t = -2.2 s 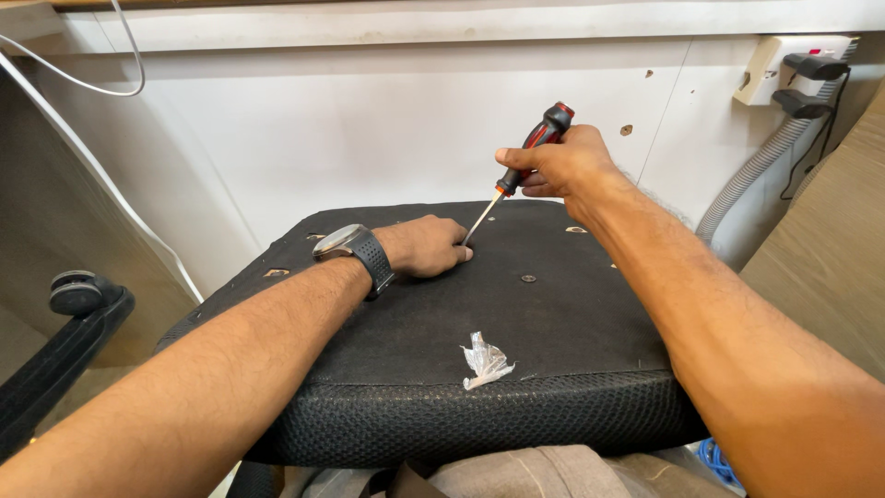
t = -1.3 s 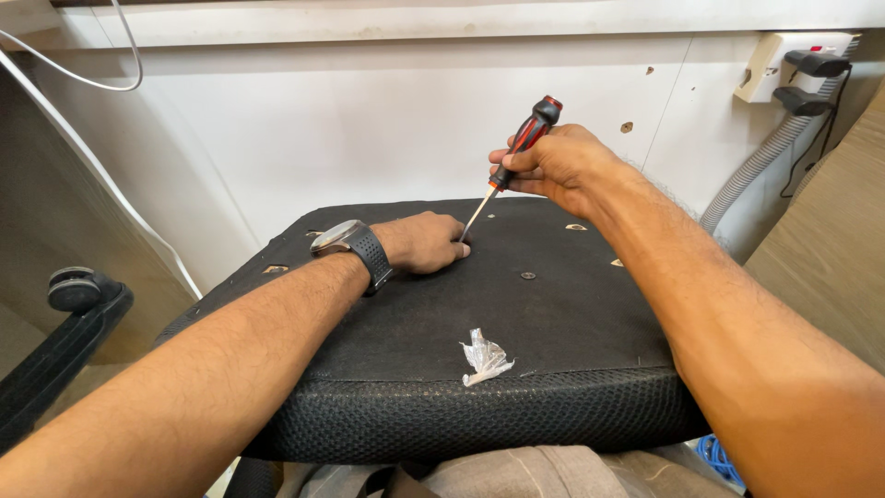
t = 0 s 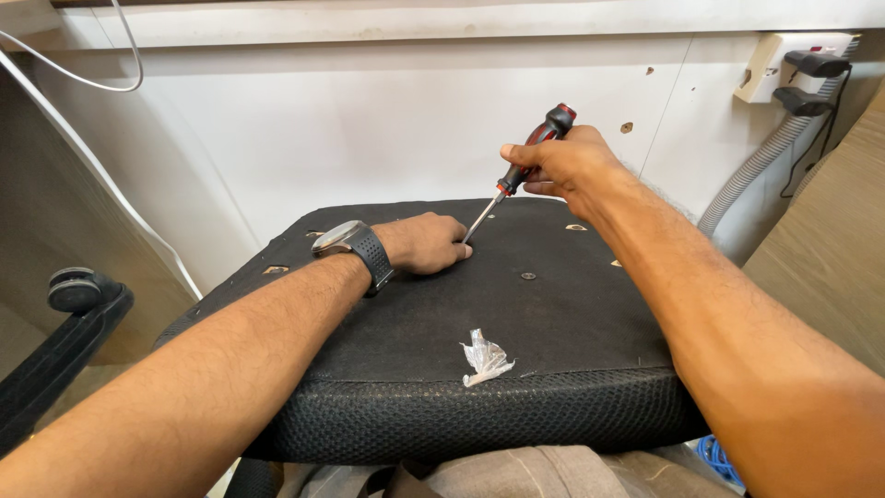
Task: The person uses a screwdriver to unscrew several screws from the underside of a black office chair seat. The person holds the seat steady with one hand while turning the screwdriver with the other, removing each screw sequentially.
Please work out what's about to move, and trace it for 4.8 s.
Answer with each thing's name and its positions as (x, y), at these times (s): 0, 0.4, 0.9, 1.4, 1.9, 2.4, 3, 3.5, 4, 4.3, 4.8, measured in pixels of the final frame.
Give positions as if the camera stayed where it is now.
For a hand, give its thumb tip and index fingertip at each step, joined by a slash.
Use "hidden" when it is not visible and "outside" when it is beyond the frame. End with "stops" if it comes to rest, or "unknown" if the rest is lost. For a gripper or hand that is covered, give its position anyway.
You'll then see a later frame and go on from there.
red and black screwdriver: (516, 173) (517, 179) (517, 176) (520, 186) (523, 188) (523, 186) (525, 184) (543, 185) (544, 185) (541, 185) (534, 182)
right hand: (513, 156)/(528, 158) (515, 159)/(528, 160) (525, 154)/(532, 159) (522, 158)/(524, 160) (533, 160)/(531, 165) (536, 166)/(533, 168) (533, 156)/(534, 159) (551, 156)/(549, 161) (548, 159)/(556, 166) (554, 161)/(554, 159) (541, 156)/(544, 159)

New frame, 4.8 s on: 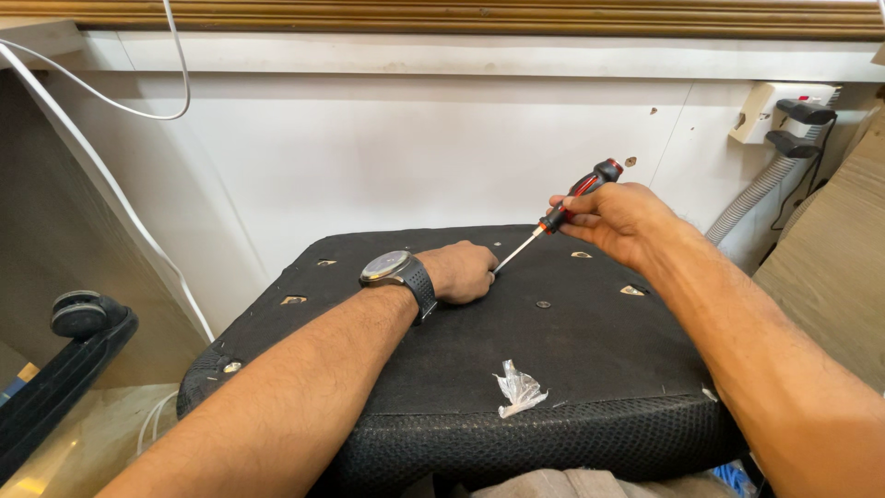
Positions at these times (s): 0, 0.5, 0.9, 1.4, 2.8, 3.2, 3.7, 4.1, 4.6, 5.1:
right hand: (564, 192)/(565, 194) (568, 195)/(566, 194) (559, 193)/(559, 190) (565, 200)/(571, 203) (561, 198)/(562, 195) (560, 201)/(560, 199) (564, 200)/(574, 209) (560, 203)/(570, 210) (558, 197)/(559, 197) (559, 203)/(572, 208)

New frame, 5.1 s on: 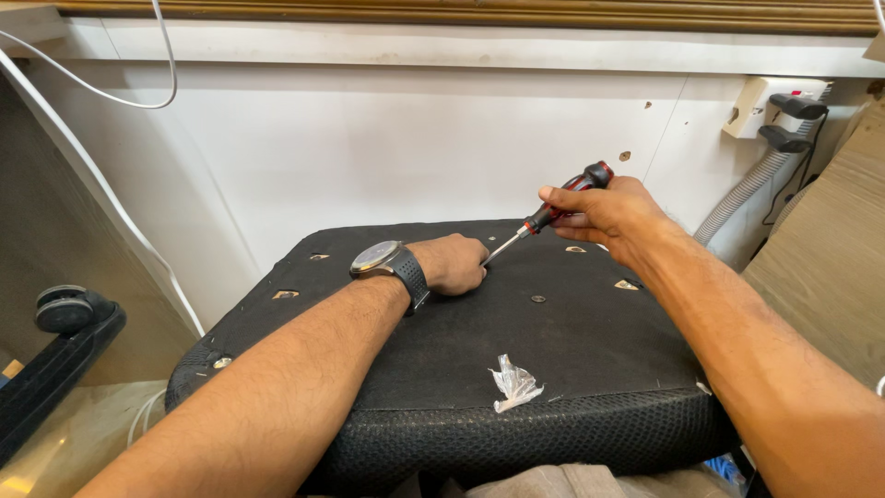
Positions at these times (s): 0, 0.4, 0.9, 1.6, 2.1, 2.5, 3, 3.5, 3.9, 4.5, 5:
red and black screwdriver: (545, 214) (543, 213) (556, 206) (644, 220) (692, 250) (701, 242) (558, 137) (534, 187) (540, 198) (538, 205) (534, 207)
black office chair seat: (472, 342) (472, 342) (478, 342) (484, 327) (488, 320) (493, 322) (486, 330) (480, 339) stops
left hand: (482, 273)/(479, 275) (481, 273)/(478, 276) (492, 267)/(489, 265) (387, 195)/(344, 196) (344, 223)/(294, 228) (339, 235)/(283, 226) (458, 234)/(455, 215) (489, 251)/(473, 258) (485, 255)/(476, 262) (486, 258)/(471, 270) (482, 260)/(471, 270)
right hand: (553, 198)/(567, 204) (548, 194)/(564, 199) (569, 190)/(569, 187) (616, 169)/(611, 176) (613, 236)/(647, 229) (625, 246)/(668, 240) (573, 98)/(571, 98) (544, 158)/(541, 161) (537, 174)/(552, 179) (539, 179)/(545, 183) (546, 184)/(546, 183)

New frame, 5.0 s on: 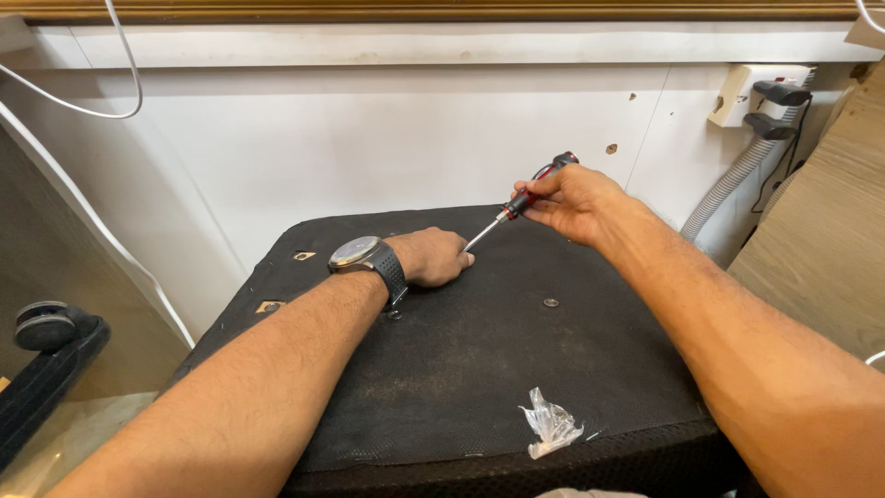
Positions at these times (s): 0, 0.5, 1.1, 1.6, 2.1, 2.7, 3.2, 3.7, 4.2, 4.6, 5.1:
right hand: (530, 178)/(531, 177) (526, 176)/(530, 174) (524, 174)/(534, 177) (518, 175)/(523, 174) (514, 173)/(518, 170) (518, 171)/(514, 164) (522, 178)/(523, 178) (518, 171)/(518, 167) (521, 168)/(524, 167) (522, 173)/(522, 168) (519, 173)/(525, 174)

